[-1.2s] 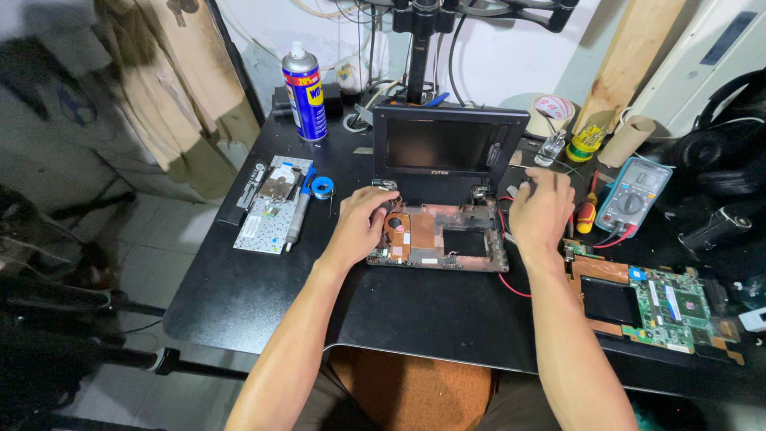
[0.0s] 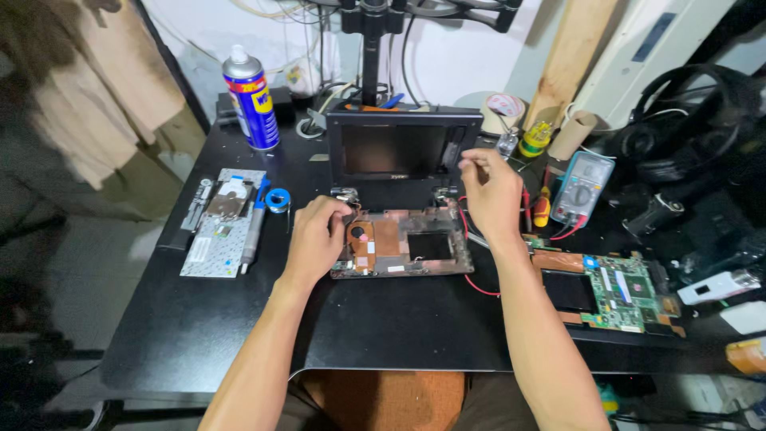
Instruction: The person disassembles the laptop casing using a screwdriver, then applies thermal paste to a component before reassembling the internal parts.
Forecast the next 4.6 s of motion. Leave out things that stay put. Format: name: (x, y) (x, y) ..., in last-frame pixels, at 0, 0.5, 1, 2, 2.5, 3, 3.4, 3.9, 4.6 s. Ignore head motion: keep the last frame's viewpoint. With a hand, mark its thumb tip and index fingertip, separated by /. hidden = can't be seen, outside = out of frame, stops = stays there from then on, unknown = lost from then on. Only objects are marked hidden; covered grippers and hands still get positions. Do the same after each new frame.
silver metal tweezers: (479, 239) hidden hidden (376, 191) (391, 187) (383, 193) (380, 196) stops
left hand: (339, 215)/(345, 211) (351, 219)/(356, 216) (345, 218)/(351, 213) (328, 227)/(340, 213) (331, 225)/(341, 210) (338, 222)/(345, 203) (338, 223)/(348, 204) stops
right hand: (467, 162)/(468, 153) (470, 234)/(470, 226) (478, 233)/(486, 219) (383, 183)/(392, 175) (394, 184)/(403, 177) (385, 188)/(394, 183) (381, 193)/(390, 187) stops

